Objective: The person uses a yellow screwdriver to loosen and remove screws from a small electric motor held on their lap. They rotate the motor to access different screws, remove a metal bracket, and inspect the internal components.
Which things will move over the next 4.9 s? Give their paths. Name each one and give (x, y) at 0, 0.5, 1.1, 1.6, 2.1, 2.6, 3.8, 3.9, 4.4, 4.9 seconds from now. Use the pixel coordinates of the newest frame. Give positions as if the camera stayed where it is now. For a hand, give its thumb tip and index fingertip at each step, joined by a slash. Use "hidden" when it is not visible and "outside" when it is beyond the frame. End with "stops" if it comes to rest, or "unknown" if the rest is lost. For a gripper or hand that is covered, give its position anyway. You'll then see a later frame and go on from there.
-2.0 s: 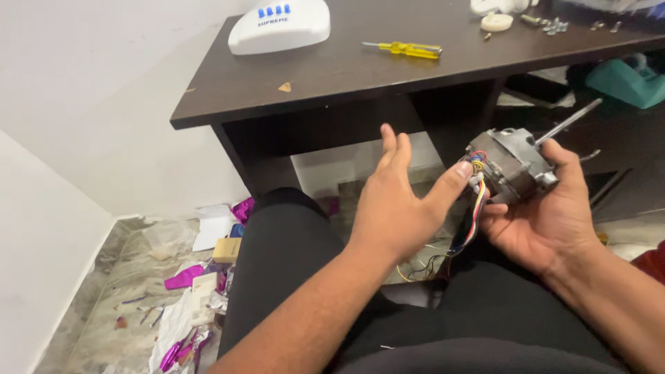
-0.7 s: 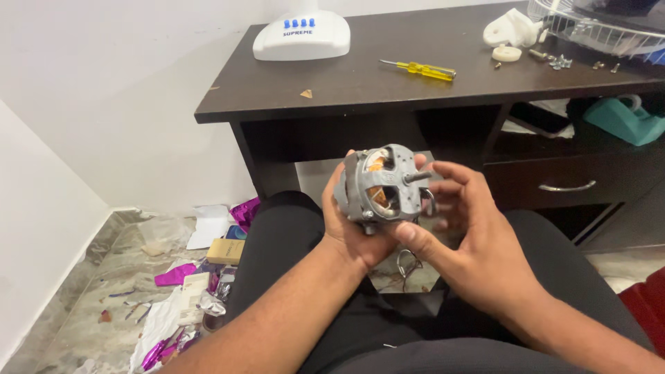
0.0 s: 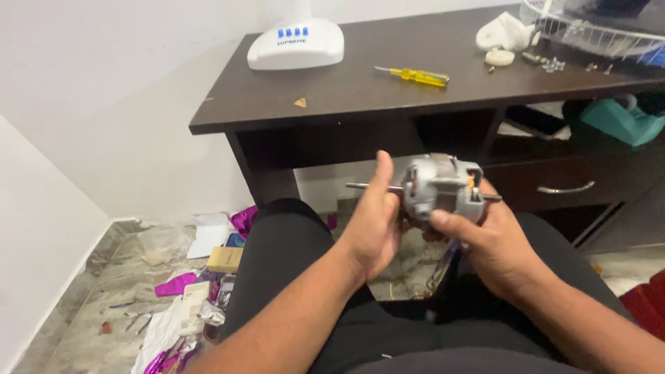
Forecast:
small grey electric motor with wires: (443, 190) (451, 181) (435, 183) (437, 189) (437, 191) (442, 187) (462, 176) (467, 174) (494, 169) (451, 183)
left hand: (383, 156)/(447, 178) (449, 192)/(443, 198) (435, 183)/(433, 195) (426, 178)/(436, 181) (425, 180)/(438, 179) (429, 184)/(437, 169) (426, 180)/(436, 161) (430, 184)/(429, 159) (450, 202)/(434, 166) (446, 197)/(438, 172)
right hand: (438, 218)/(442, 182) (461, 180)/(438, 205) (459, 181)/(433, 200) (463, 179)/(431, 209) (459, 189)/(427, 203) (462, 195)/(432, 194) (490, 173)/(452, 192) (505, 160)/(451, 188) (525, 162)/(475, 177) (475, 186)/(445, 202)

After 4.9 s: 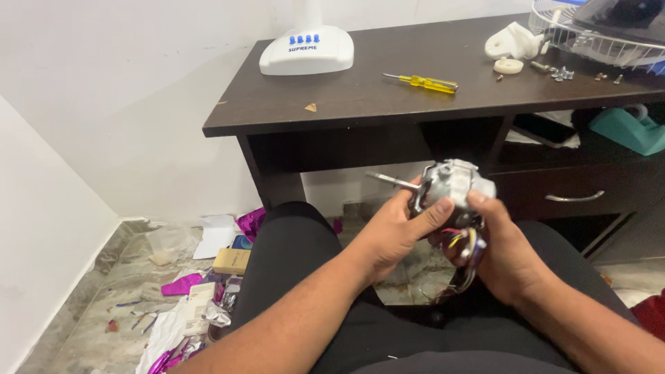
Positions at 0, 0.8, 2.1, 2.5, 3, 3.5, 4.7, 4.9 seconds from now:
small grey electric motor with wires: (455, 191) (450, 196) (397, 196) (397, 194) (404, 200) (423, 202) (441, 204) (441, 205)
left hand: (450, 205)/(443, 180) (413, 182)/(455, 197) (353, 177)/(424, 193) (352, 176)/(417, 196) (361, 176)/(422, 194) (387, 171)/(432, 192) (452, 213)/(438, 184) (455, 213)/(440, 185)
right hand: (479, 195)/(449, 210) (444, 215)/(467, 209) (446, 210)/(440, 207) (448, 210)/(447, 198) (437, 218)/(442, 197) (439, 212)/(447, 203) (456, 208)/(436, 207) (455, 207)/(436, 208)

